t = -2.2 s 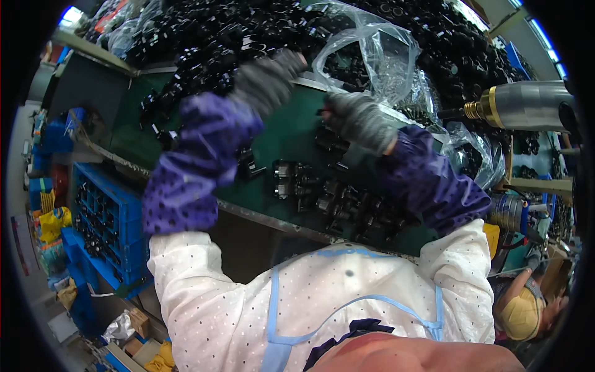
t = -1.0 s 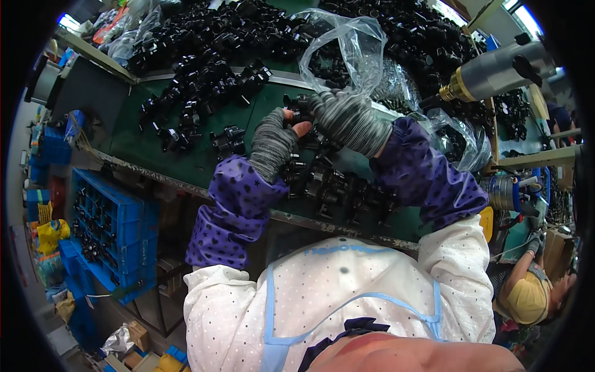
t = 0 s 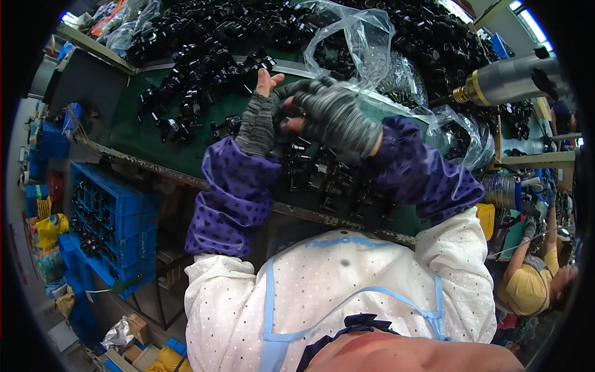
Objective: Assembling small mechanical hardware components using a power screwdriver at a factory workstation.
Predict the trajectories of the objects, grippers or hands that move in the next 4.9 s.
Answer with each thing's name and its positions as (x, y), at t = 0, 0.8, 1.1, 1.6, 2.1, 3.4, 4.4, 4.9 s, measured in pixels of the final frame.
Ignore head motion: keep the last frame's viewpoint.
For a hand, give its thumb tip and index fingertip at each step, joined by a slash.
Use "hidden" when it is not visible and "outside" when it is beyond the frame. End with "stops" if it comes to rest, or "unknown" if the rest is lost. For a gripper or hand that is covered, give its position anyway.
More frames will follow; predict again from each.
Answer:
black plastic latch assembly: (286, 113) (311, 109) stops
black plastic latch assembly: (258, 64) (258, 64) (258, 64) (272, 61) (301, 94) (270, 92) stops
black plastic latch assembly: (372, 193) (372, 193) (372, 193) (372, 193) (372, 193) (373, 176) (369, 180) (369, 180)
black-handled scissors: hidden hidden hidden hidden hidden (454, 208) (450, 203) (479, 218)
left hand: (265, 72)/(285, 81) (313, 116)/(315, 121) (304, 115)/(304, 109) (276, 75)/(266, 55) (309, 109)/(303, 81) (350, 201)/(363, 178) (341, 183)/(356, 168) (335, 178)/(349, 162)
right hand: (294, 120)/(294, 102) (319, 129)/(310, 110) (317, 119)/(316, 110) (314, 82)/(314, 74) (313, 90)/(312, 85) (363, 188)/(389, 166) (444, 216)/(453, 210) (478, 237)/(485, 232)

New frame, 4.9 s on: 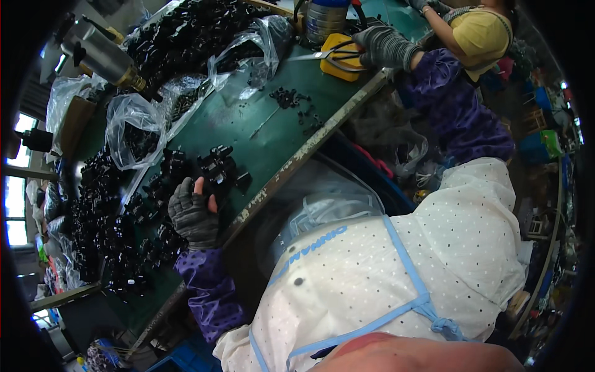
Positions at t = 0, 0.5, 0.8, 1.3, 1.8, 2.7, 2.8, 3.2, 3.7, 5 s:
black plastic latch assembly: (221, 167) (221, 167) (221, 167) (221, 167) (221, 167) (233, 166) (238, 165) (231, 152) (227, 151) (220, 147)
handful of dark screws: hidden hidden hidden (189, 101) (185, 113) (212, 115) stops
single dark screw: hidden hidden hidden hidden hidden hidden hidden (235, 120) (222, 141) (216, 143)
left hand: (213, 194)/(201, 176) (218, 193)/(209, 175) (225, 192)/(217, 172) (222, 190)/(215, 171) (215, 200)/(207, 180) (240, 179)/(224, 174) (252, 185)/(235, 173) (246, 161)/(222, 140) (238, 152)/(211, 135) (237, 151)/(204, 134)
right hand: (360, 61)/(360, 51) (271, 69)/(267, 59) (230, 72)/(230, 62) (270, 98)/(254, 89) (181, 117)/(177, 111) (243, 109)/(236, 106) (240, 112)/(235, 108) (237, 118)/(229, 115) (231, 136)/(218, 133) (231, 143)/(210, 138)

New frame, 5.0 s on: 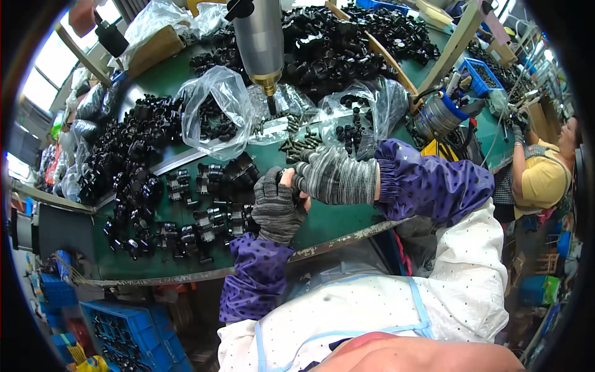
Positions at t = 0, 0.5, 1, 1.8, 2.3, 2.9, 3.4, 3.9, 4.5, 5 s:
black plastic latch assembly: (296, 189) (297, 176) (293, 179) (294, 177) (306, 176) (316, 206) (313, 207) (310, 208) (314, 208) (304, 211)
silver power screwdriver: (259, 39) (274, 77) (314, 86) (306, 87) (324, 92) (261, 100) stops
small black cap: hidden hidden hidden hidden hidden hidden (361, 168) (323, 196) (323, 200) hidden
left hand: (306, 197)/(288, 168) (302, 184)/(285, 157) (299, 184)/(281, 157) (301, 183)/(284, 155) (309, 184)/(294, 156) (309, 221)/(316, 190) (309, 216)/(313, 194) (308, 219)/(320, 200) (309, 219)/(322, 201) (290, 206)/(292, 188)
right hand: (309, 193)/(294, 177) (298, 21)/(257, 25) (320, 65)/(281, 44) (307, 68)/(276, 50) (318, 74)/(291, 59) (374, 157)/(371, 148) (368, 169)/(369, 164) (327, 193)/(325, 186) (331, 205)/(320, 193) (359, 171)/(354, 164)

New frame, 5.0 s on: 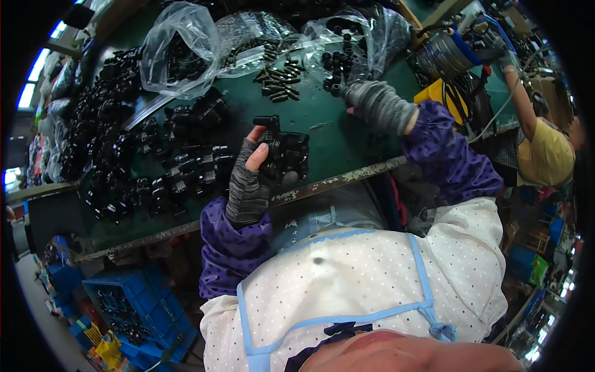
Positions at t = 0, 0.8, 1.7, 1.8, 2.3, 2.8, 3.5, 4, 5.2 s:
black plastic latch assembly: (283, 153) (294, 149) outside hidden hidden hidden hidden hidden hidden
black plastic latch assembly: (215, 165) (215, 165) (215, 165) (215, 165) (215, 165) (213, 154) (267, 159) (270, 132) (254, 130)
silver power screwdriver: (216, 23) (216, 23) (216, 23) (216, 23) (216, 23) (216, 23) (216, 23) (216, 23) (203, 20)
left hand: (265, 147)/(269, 125) (276, 144)/(280, 120) (300, 159)/(301, 142) (300, 159)/(299, 142) (296, 153)/(298, 138) (258, 151)/(245, 129) (258, 179)/(243, 163) (276, 154)/(263, 115) (256, 140)/(230, 111)
right hand: (352, 107)/(346, 98) (296, 121)/(291, 110) outside outside outside outside (293, 85)/(288, 81) (287, 101)/(281, 92) outside

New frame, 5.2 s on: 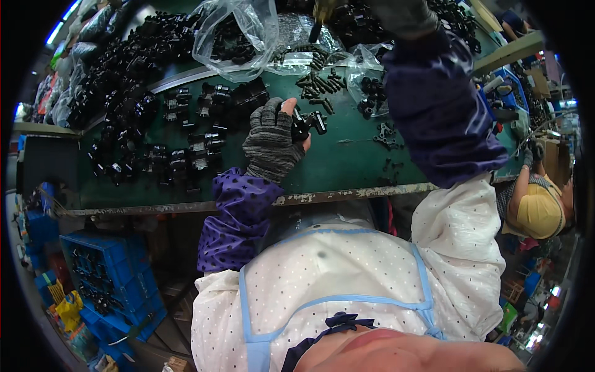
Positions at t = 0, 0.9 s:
black plastic latch assembly: (304, 125) (322, 151)
silver power screwdriver: (324, 9) (373, 29)
left hand: (303, 134)/(293, 98) (316, 162)/(324, 125)
right hand: outside (386, 99)/(382, 84)

